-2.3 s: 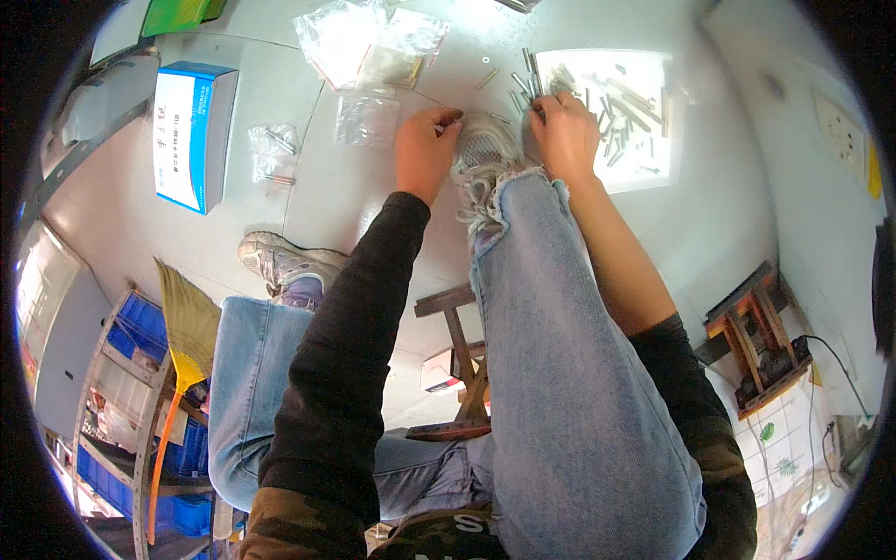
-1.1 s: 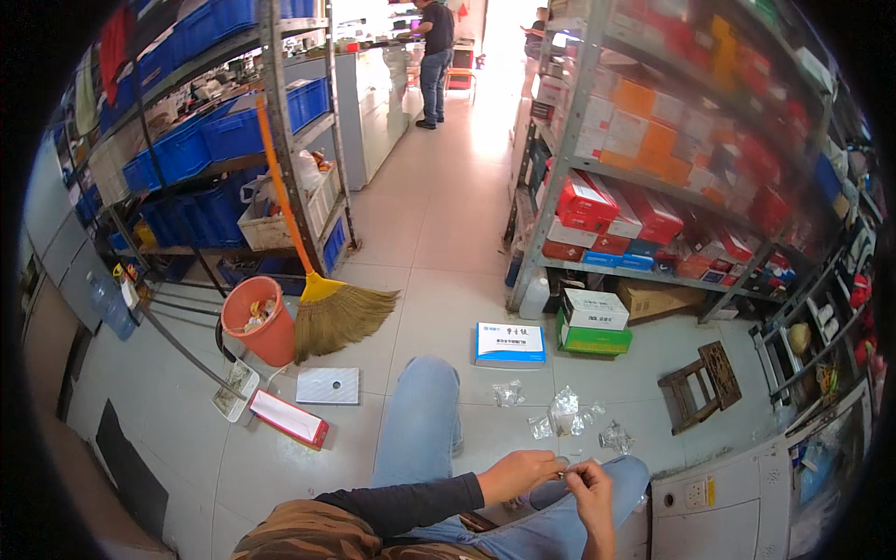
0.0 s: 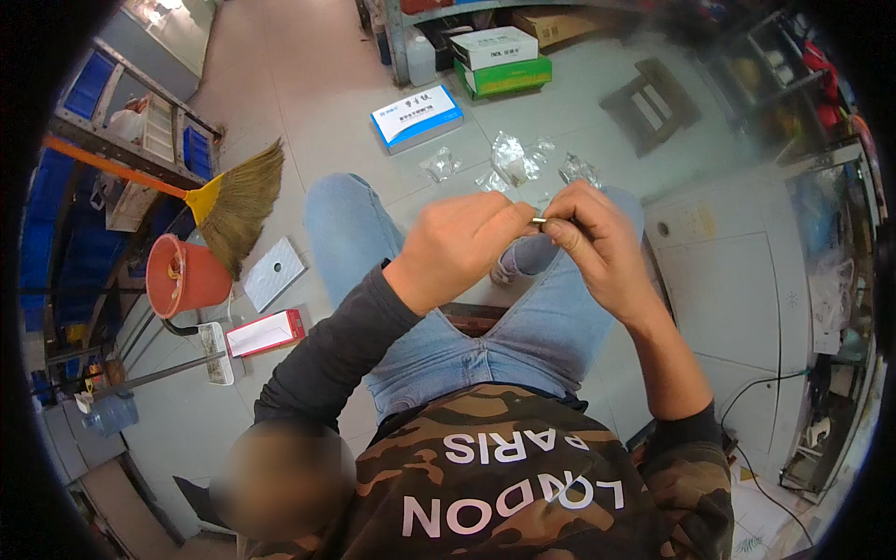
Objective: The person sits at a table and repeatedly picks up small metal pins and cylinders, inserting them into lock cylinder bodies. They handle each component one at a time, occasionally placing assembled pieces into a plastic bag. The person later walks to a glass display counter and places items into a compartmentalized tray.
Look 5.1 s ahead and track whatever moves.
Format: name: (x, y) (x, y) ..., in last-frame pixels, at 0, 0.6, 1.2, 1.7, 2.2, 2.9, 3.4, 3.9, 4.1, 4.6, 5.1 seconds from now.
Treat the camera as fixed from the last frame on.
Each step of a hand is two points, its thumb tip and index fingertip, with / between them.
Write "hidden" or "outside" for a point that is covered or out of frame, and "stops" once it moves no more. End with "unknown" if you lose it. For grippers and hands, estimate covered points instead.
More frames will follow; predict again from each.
small metal cylinder tube: (539, 221) (538, 217) (549, 240) (541, 256) (546, 267) (621, 282) (557, 272) (568, 299) (571, 287) hidden hidden
thin metal pin: hidden (559, 214) (568, 277) (550, 301) (550, 296) hidden hidden hidden hidden hidden hidden
left hand: (515, 233)/(521, 218) (534, 226)/(538, 207) (551, 251)/(553, 232) (536, 225)/(555, 245) (543, 243)/(551, 257) (406, 169)/(412, 162) (354, 132)/(372, 137) (356, 132)/(375, 138) (353, 135)/(371, 139) (364, 161)/(364, 135) (368, 221)/(379, 197)
right hand: (550, 232)/(557, 227) (556, 227)/(559, 206) (576, 243)/(547, 239) (555, 261)/(535, 277) (559, 274)/(532, 287) (617, 286)/(611, 288) (558, 271)/(556, 276) (571, 298)/(571, 299) (586, 291)/(590, 291) (613, 231)/(618, 227) (569, 192)/(562, 180)

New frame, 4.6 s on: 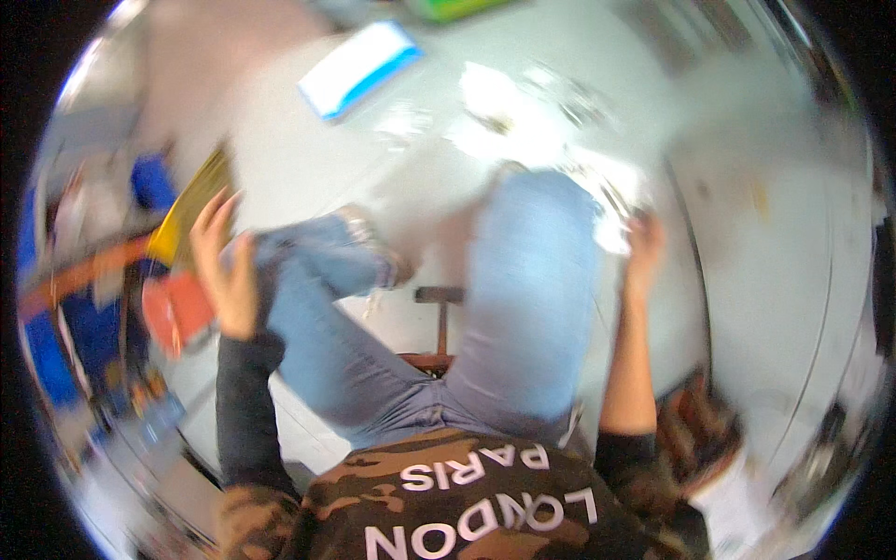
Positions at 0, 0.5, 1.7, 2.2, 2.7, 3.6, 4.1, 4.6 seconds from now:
left hand: (249, 235)/(236, 199) (283, 299)/(285, 266) (82, 190)/(93, 189) (112, 162)/(122, 170) unknown
right hand: (632, 224)/(642, 212) (552, 219)/(541, 193) unknown

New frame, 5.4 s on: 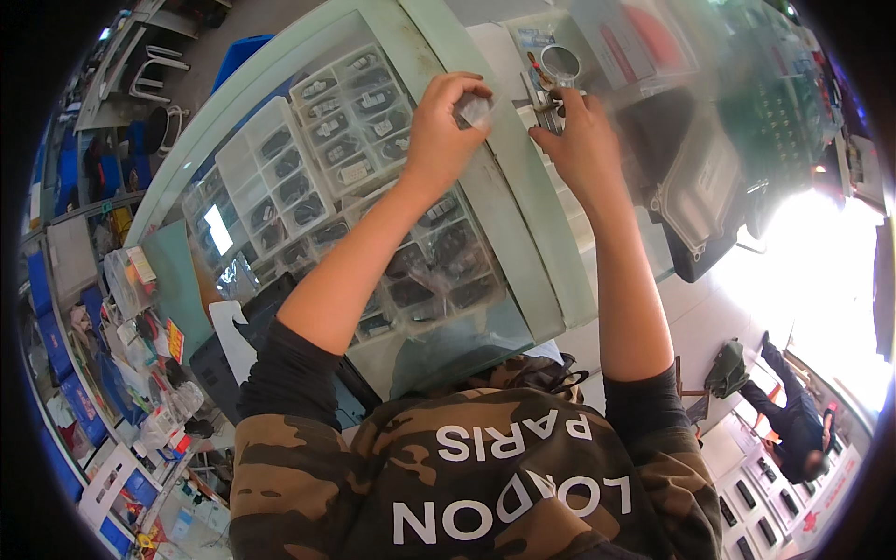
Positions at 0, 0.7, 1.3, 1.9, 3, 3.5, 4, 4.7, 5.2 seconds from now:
small clear plastic bag: (475, 111) (371, 183) (301, 223) hidden hidden hidden (223, 293) hidden hidden
bunch of flat metal strips: (539, 101) (391, 197) (376, 191) hidden hidden hidden hidden hidden hidden
brass pin: hidden (376, 96) (424, 110) hidden hidden hidden hidden hidden hidden
red and white cardboard box: (633, 42) (633, 42) (633, 42) (633, 42) (574, 36) (480, 41) (309, 214) (319, 234) (357, 245)
metal lock cylinder with keys: hidden hidden hidden hidden hidden (338, 179) (311, 264) hidden hidden
left hand: (487, 119)/(487, 92) (377, 190)/(370, 165) (314, 229)/(301, 211) (363, 269)/(330, 208) (542, 91)/(543, 74) (351, 185)/(338, 179) (303, 251)/(292, 247) (255, 263)/(243, 224) (367, 249)/(368, 199)
right hand: (539, 132)/(561, 98) (398, 201)/(401, 177) (429, 120)/(426, 109) (362, 246)/(358, 228) (578, 49)/outside (499, 60)/outside (350, 211)/(305, 140) (283, 296)/(282, 204) (435, 297)/(459, 249)

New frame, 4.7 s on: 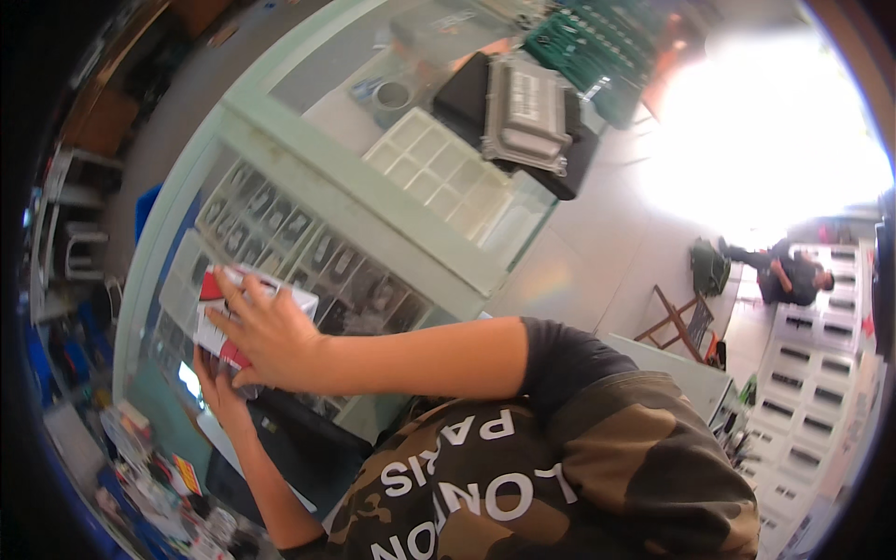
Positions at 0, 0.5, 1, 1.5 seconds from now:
red and white cardboard box: (249, 316) (275, 309) (260, 314) (277, 318)
left hand: (220, 370)/(198, 342) (289, 312)/(274, 273) (308, 337)/(299, 305) (414, 163)/(403, 147)
right hand: (244, 380)/(214, 304) (352, 323)/(347, 274) (556, 283)/(568, 250) (581, 183)/(596, 155)

